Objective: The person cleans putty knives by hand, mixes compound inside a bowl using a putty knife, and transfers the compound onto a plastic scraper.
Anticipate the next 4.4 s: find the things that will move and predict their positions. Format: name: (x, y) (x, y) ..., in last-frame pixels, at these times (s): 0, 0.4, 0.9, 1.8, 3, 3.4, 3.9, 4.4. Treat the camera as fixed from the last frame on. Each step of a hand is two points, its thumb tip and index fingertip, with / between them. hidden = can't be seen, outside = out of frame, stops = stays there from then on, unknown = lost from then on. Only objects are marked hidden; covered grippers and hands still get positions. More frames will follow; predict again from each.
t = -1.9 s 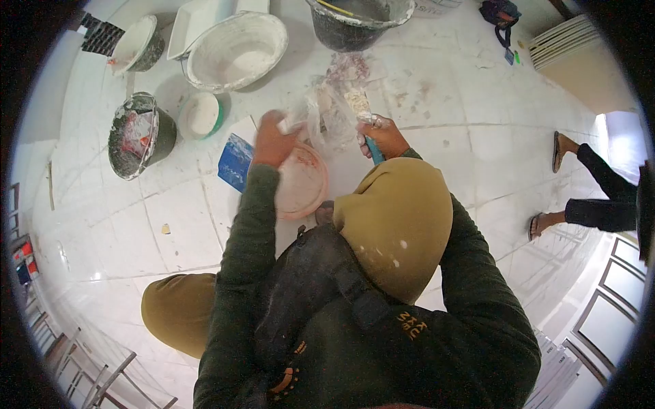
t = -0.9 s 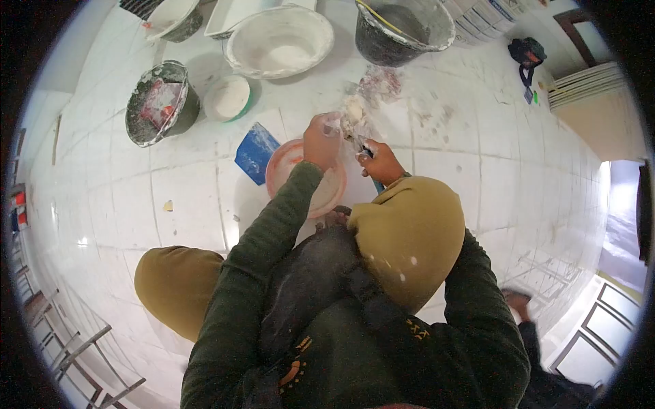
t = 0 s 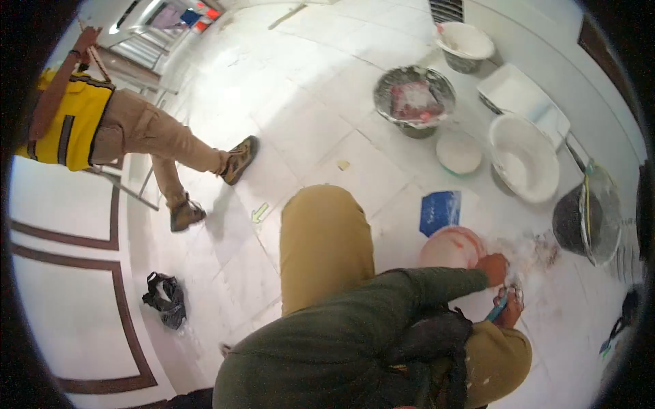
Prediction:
putty knife with teal handle: (505, 297) (513, 289) (514, 285) (509, 292) (514, 306) (510, 305) (481, 285) (533, 218)
pink plastic bowl: (453, 255) (453, 255) (453, 255) (453, 255) (453, 255) (453, 255) (448, 262) (453, 171)
clear plastic bag: (520, 263) (527, 263) (527, 263) (527, 263) (515, 263) (507, 258) stops
small putty-covered scraper blade: hidden (502, 258) (501, 260) (511, 271) hidden (504, 265) stops
left hand: (498, 277)/(494, 275) (501, 259)/(503, 251) (505, 257)/(505, 251) (503, 293)/(514, 290) (515, 256)/(521, 244) (505, 229)/(507, 223) (431, 243)/(434, 238) (417, 150)/(431, 149)
right hand: (510, 290)/(512, 279) (514, 291)/(514, 282) (509, 293)/(511, 283) (514, 298)/(506, 295) (518, 312)/(511, 305) (511, 309)/(505, 304) (480, 291)/(475, 290) (527, 231)/(530, 215)

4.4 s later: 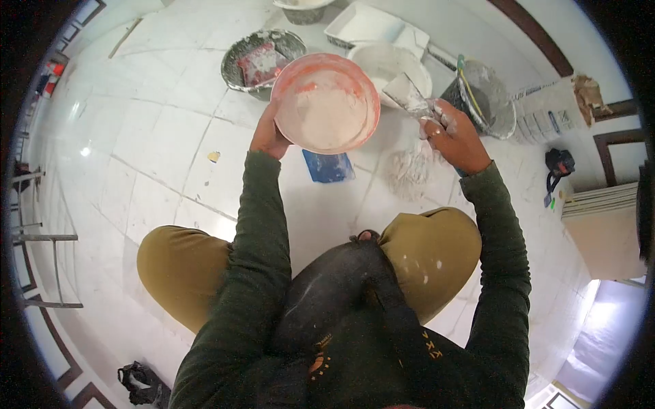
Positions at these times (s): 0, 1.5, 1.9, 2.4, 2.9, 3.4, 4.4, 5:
putty knife with teal handle: (426, 111) (389, 143) (386, 127) (372, 112) (401, 120) (392, 107) (400, 121) (393, 126)
pink plastic bowl: (326, 104) (337, 115) (344, 119) (352, 127) (351, 123) (344, 131) (357, 136) (353, 131)
left hand: (282, 100)/(296, 95) (331, 62)/(349, 67) (334, 67)/(354, 68) (345, 71)/(361, 70) (340, 62)/(362, 70) (348, 65)/(370, 70) (377, 80)/(383, 71) (368, 71)/(380, 74)
right hand: (426, 125)/(421, 111) (399, 160)/(389, 130) (397, 146)/(389, 117) (377, 129)/(365, 108) (405, 135)/(404, 113) (388, 114)/(384, 89) (403, 127)/(403, 117) (392, 132)/(387, 124)

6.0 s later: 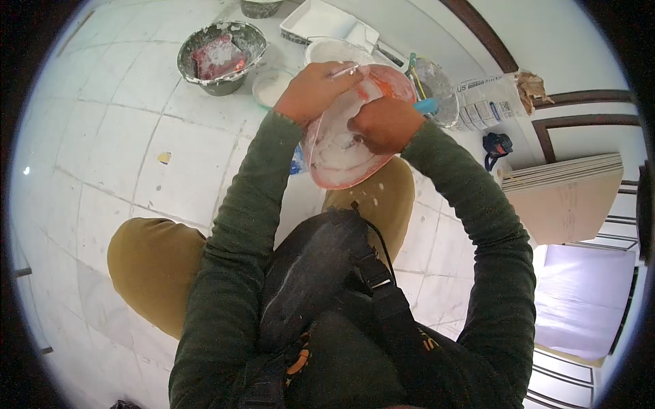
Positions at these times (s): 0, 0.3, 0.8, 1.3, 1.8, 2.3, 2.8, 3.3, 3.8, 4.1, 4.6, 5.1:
putty knife with teal handle: (358, 137) (351, 140) (359, 148) (311, 155) (299, 142) (373, 113) (409, 164) (400, 176) (392, 169) (385, 170) (382, 174) (383, 176)
pink plastic bowl: (358, 128) (351, 126) (344, 131) (299, 117) (304, 109) (323, 117) (297, 184) stops
small putty-covered scraper blade: hidden hidden hidden hidden hidden hidden (383, 159) (383, 154) (366, 160) (364, 152) (376, 154) (369, 151)
left hand: (362, 72)/(358, 75) (357, 72)/(355, 74) (341, 68)/(343, 83) (271, 61)/(273, 66) (293, 61)/(279, 69) (309, 79)/(299, 82) (292, 152)/(287, 147) (370, 161)/(371, 141) (352, 160)/(358, 144) (353, 152)/(354, 139) (368, 151)/(368, 143) (359, 151)/(364, 145)
right hand: (365, 139)/(362, 133) (362, 140)/(359, 135) (360, 151)/(356, 144) (309, 163)/(314, 162) (291, 144)/(292, 154) (368, 120)/(367, 125) (406, 165)/(403, 171) (398, 176)/(397, 183) (392, 171)/(389, 176) (385, 176)/(386, 167) (379, 182)/(382, 169) (380, 183)/(383, 174)

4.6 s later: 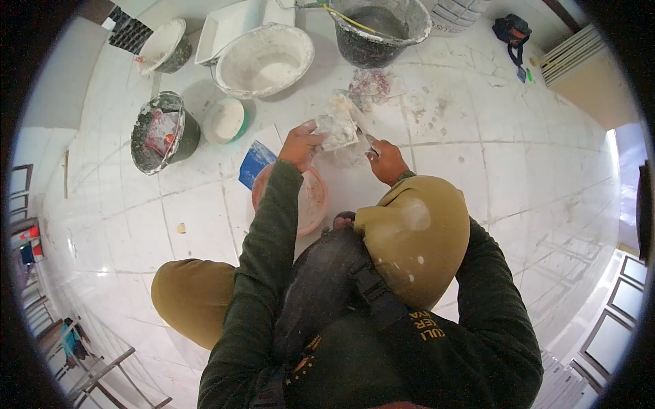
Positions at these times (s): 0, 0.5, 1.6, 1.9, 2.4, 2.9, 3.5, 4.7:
putty knife with teal handle: (368, 142) (371, 144) (377, 145) (371, 147) (338, 172) (315, 189) (312, 205) (303, 198)
small putty-covered scraper blade: (336, 132) (323, 135) (247, 148) (239, 162) (240, 170) (248, 168) stops
left hand: (326, 134)/(328, 121) (312, 141)/(321, 127) (244, 161)/(242, 157) (244, 174)/(241, 169) (238, 182)/(244, 185) (257, 187)/(258, 182) (256, 182)/(264, 178) (269, 175)/(278, 171)
right hand: (369, 154)/(367, 136) (371, 155)/(371, 140) (377, 155)/(374, 145) (372, 153)/(369, 151) (341, 178)/(338, 179) (320, 193)/(310, 185) (314, 209)/(302, 198) (302, 201)/(300, 195)

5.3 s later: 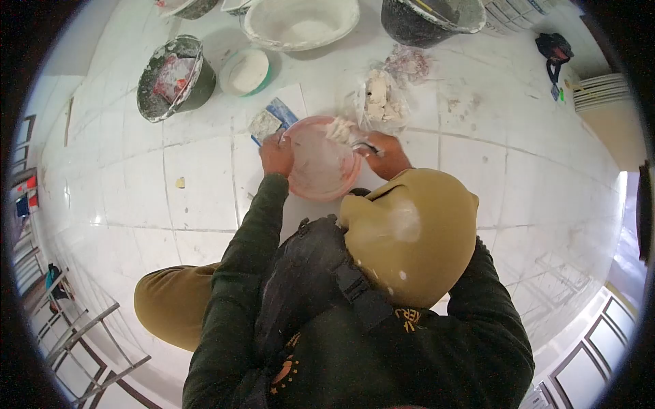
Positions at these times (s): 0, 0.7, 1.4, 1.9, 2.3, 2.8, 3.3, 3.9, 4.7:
putty knife with teal handle: (357, 142) (380, 100) (385, 133) (395, 123) (394, 115) (424, 95) (400, 74) (396, 83) (442, 74)
clear plastic bag: (377, 101) (369, 102) (378, 101) (375, 105) (376, 107) (391, 98) (381, 101) (377, 99) (394, 87)
left hand: (289, 136)/(282, 129) (355, 105)/(352, 99) (364, 115)/(371, 108) (349, 96)/(347, 95) (346, 94)/(345, 93) (374, 99)/(364, 75) (356, 93)/(364, 83) (361, 77)/(364, 63) (356, 76)/(362, 62)
right hand: (360, 150)/(356, 132) (384, 126)/(383, 112) (378, 135)/(374, 122) (395, 132)/(392, 114) (408, 128)/(395, 111) (419, 104)/(424, 84) (388, 81)/(405, 63) (390, 97)/(395, 71) (428, 85)/(440, 70)

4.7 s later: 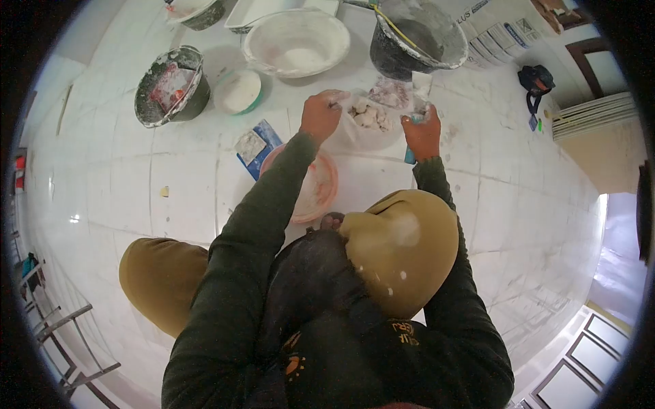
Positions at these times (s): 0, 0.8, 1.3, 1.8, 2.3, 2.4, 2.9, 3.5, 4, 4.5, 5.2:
putty knife with teal handle: (419, 107) (350, 84) (238, 68) (293, 88) (287, 79) (268, 72) (226, 130) (271, 91) (298, 93) (274, 93) (270, 93)
pink plastic bowl: (300, 183) (286, 164) (176, 97) (197, 123) (192, 110) (191, 110) (216, 94) (200, 114) (189, 125) (194, 122) (189, 128)
clear plastic bag: (372, 118) (335, 130) (335, 130) hidden hidden hidden hidden hidden hidden hidden hidden
left hand: (340, 105)/(346, 93) (252, 170)/(256, 163) (148, 110)/(163, 89) (167, 94)/(182, 69) (168, 113)/(176, 58) (169, 118)/(176, 59) (186, 114)/(193, 61) (170, 93)/(187, 58) (159, 99)/(181, 58) (164, 92)/(185, 58) (150, 92)/(183, 60)
right hand: (404, 117)/(417, 103) (353, 97)/(351, 93) (257, 88)/(238, 39) (312, 105)/(298, 70) (276, 56)/(276, 27) (255, 54)/(264, 28) (220, 133)/(217, 110) (256, 87)/(269, 50) (287, 88)/(303, 66) (264, 80)/(276, 70) (247, 90)/(260, 82)

